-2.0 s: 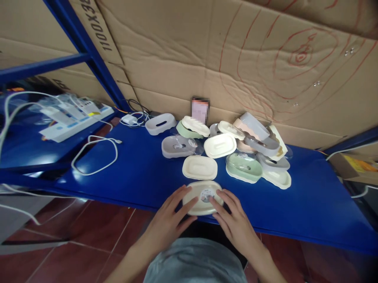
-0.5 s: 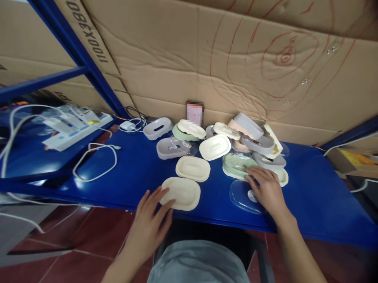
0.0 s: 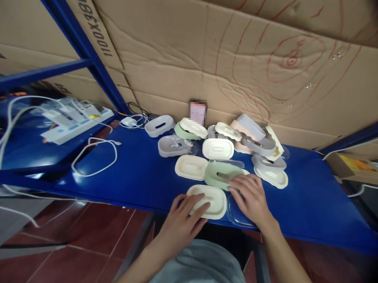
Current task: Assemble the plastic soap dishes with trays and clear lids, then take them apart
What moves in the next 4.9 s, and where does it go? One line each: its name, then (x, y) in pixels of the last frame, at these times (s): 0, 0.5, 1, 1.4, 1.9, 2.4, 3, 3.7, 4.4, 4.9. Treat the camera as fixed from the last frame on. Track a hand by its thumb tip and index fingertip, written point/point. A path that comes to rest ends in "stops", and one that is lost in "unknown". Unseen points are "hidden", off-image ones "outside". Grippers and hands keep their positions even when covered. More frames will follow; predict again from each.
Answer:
clear lid with sticker: (242, 211) (242, 211) (242, 211) (238, 209) (205, 202) (197, 200) (195, 200) (193, 200) (187, 196) (141, 176)
green slotted soap dish: (223, 175) (204, 197) (203, 198) (201, 201) (202, 200) (199, 201) (195, 200) (192, 200) (188, 198) (141, 178)
cream oval tray: (246, 173) (246, 173) (246, 173) (246, 173) (246, 173) (246, 173) (246, 173) (246, 173) (246, 173) (232, 181)
left hand: (201, 214)/(207, 206) (191, 212)/(197, 202) (193, 215)/(197, 201) (188, 215)/(195, 203) (193, 215)/(188, 186) (193, 216)/(190, 187) (186, 216)/(190, 191) (183, 216)/(186, 192) (173, 211)/(176, 189) (162, 195)/(166, 179)
right hand: (232, 189)/(228, 184) (215, 216)/(207, 213) (213, 215)/(207, 206) (235, 224)/(233, 201) (208, 218)/(207, 196) (202, 216)/(197, 195) (196, 218)/(191, 198) (192, 221)/(185, 203) (203, 218)/(200, 194) (241, 197)/(241, 181)

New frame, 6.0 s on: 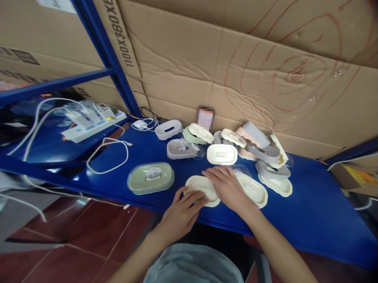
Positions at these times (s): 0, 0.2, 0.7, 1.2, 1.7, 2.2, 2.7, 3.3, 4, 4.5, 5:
gray slotted soap dish: (181, 149) (180, 149) (200, 138) (213, 195) (211, 197) (211, 197) (210, 198) (209, 196) (208, 197) (210, 195) (207, 200)
clear lid with sticker: (238, 171) (238, 171) (238, 171) (238, 171) (237, 177) (232, 176) (213, 195) (212, 196) (212, 192) (214, 191) (209, 197)
left hand: (198, 207)/(212, 199) (196, 208)/(211, 201) (199, 206)/(203, 202) (200, 209)/(205, 192) (199, 209)/(207, 196) (201, 210)/(203, 187) (202, 211)/(202, 184) (201, 210)/(203, 190) (195, 209)/(201, 189) (198, 209)/(208, 184) (193, 212)/(203, 186)
right hand: (212, 179)/(201, 172) (186, 162)/(177, 156) (206, 143)/(201, 139) (211, 212)/(206, 200) (237, 190)/(233, 175) (233, 189)/(232, 174) (218, 211)/(213, 195) (220, 212)/(209, 201) (215, 211)/(207, 196) (217, 210)/(212, 191) (214, 212)/(209, 197)

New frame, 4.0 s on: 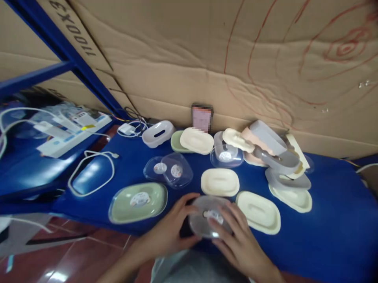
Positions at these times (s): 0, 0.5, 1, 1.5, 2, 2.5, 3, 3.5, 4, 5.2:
gray slotted soap dish: (210, 218) (211, 214) (208, 220) (180, 221) (160, 204) (159, 204) (159, 204) (160, 199) (153, 196) (153, 196)
clear lid with sticker: (213, 216) (215, 213) (210, 219) (182, 220) (159, 202) (160, 200) (160, 200) (161, 196) (154, 192) (154, 192)
cream oval tray: (258, 212) (258, 212) (258, 212) (258, 212) (251, 210) (255, 210) (252, 208) (248, 205) (249, 209) hidden
gray slotted soap dish: (288, 181) (288, 181) (288, 181) (288, 181) (288, 181) (288, 181) (288, 181) (288, 181) (283, 185) (252, 232)
cream oval tray: (220, 182) (220, 182) (220, 182) (220, 182) (220, 182) (220, 182) (216, 183) (209, 184) stops
left hand: (194, 234)/(200, 212) (198, 234)/(208, 206) (192, 237)/(203, 209) (167, 243)/(172, 218) (150, 228)/(157, 213) (223, 227)/(239, 216) (212, 202)/(224, 194) (180, 203)/(184, 197) (224, 227)/(236, 217) (234, 244)/(234, 231)
right hand: (218, 236)/(208, 221) (220, 236)/(213, 216) (216, 237)/(209, 221) (211, 241)/(200, 225) (239, 217)/(235, 200) (252, 232)/(254, 210) (252, 226)/(250, 207) (248, 223)/(245, 205) (283, 196)/(277, 185) (212, 197)/(203, 183)

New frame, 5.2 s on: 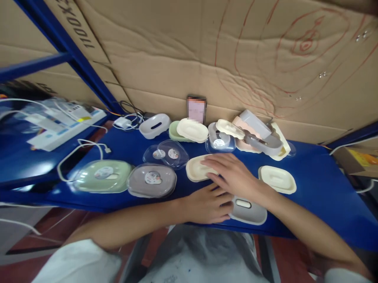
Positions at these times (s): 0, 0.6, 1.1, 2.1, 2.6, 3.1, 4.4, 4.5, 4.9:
gray slotted soap dish: (245, 207) (232, 198) (233, 192) (229, 195) (232, 200) (232, 199) (310, 171) stops
clear lid with sticker: (173, 154) (209, 151) (235, 190) (231, 192) (235, 197) (235, 196) (313, 169) stops
cream oval tray: (201, 168) (201, 168) (201, 168) (201, 168) (201, 168) (201, 168) (216, 174) (217, 173) (224, 183)
gray slotted soap dish: (264, 143) (264, 143) (264, 143) (264, 143) (264, 143) (264, 143) (262, 142) (264, 143) (249, 166)
left hand: (229, 216)/(229, 206) (220, 212)/(218, 200) (224, 203)/(234, 184) (225, 212)/(233, 181) (225, 219)/(237, 188) (226, 220)/(236, 189) (221, 204)/(229, 191) (220, 197)/(227, 185) (216, 193)/(225, 181)
right hand: (208, 173)/(200, 162) (209, 161)/(211, 141) (238, 205)/(236, 182) (236, 213)/(229, 193) (235, 218)/(231, 199) (237, 218)/(232, 201) (260, 157)/(260, 146) (261, 151)/(261, 142) (257, 173)/(253, 167)

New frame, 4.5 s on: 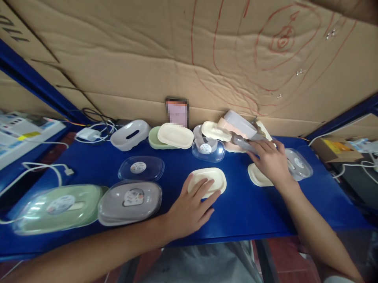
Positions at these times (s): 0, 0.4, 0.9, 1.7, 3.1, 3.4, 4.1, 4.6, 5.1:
cream oval tray: (207, 182) (216, 191) (216, 203) hidden hidden hidden hidden hidden hidden
gray slotted soap dish: (251, 143) (240, 171) (219, 188) (221, 196) (219, 193) (216, 190) (221, 199) (233, 213) (308, 200)
clear lid with sticker: (207, 149) (207, 149) (207, 149) (211, 152) (224, 162) (228, 169) (221, 194) (233, 208) (310, 196)
left hand: (213, 208)/(220, 193) (208, 203)/(217, 190) (211, 205)/(217, 185) (211, 211)/(216, 196) (209, 208)/(211, 191) (210, 208)/(208, 185) (214, 216)/(219, 183) (215, 226)/(226, 195) (214, 216)/(222, 209)
right hand: (250, 152)/(249, 143) (248, 177)/(244, 172) (232, 204)/(218, 195) (220, 165)/(216, 153) (228, 177)/(222, 162) (232, 182)/(225, 167) (230, 215)/(224, 202) (243, 232)/(241, 215) (311, 214)/(319, 198)

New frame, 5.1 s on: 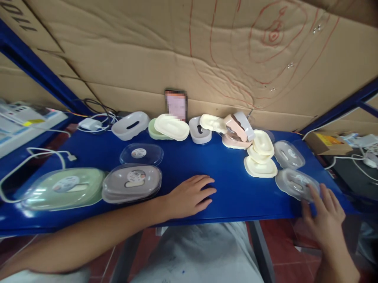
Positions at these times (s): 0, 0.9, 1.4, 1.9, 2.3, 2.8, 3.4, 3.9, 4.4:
cream oval tray: (260, 167) (215, 183) (217, 193) hidden hidden hidden hidden hidden hidden
gray slotted soap dish: (200, 130) (201, 136) (217, 179) (212, 180) (211, 175) (213, 170) (216, 174) (243, 165) (258, 158)
clear lid with sticker: hidden hidden hidden hidden (225, 141) (214, 165) (219, 171) (247, 161) (264, 153)
left hand: (210, 200)/(217, 194) (207, 195)/(205, 191) (207, 191)/(213, 180) (210, 198)/(209, 187) (207, 189)/(212, 175) (205, 183)/(212, 164) (206, 184)/(214, 165) (208, 190)/(217, 174) (208, 192)/(213, 189)
right hand: (300, 200)/(308, 183) (204, 151)/(203, 144) (228, 198)/(225, 186) (241, 157)/(236, 146) (227, 150)/(225, 142) (220, 181)/(213, 165) (222, 189)/(220, 172) (255, 180)/(258, 161) unknown

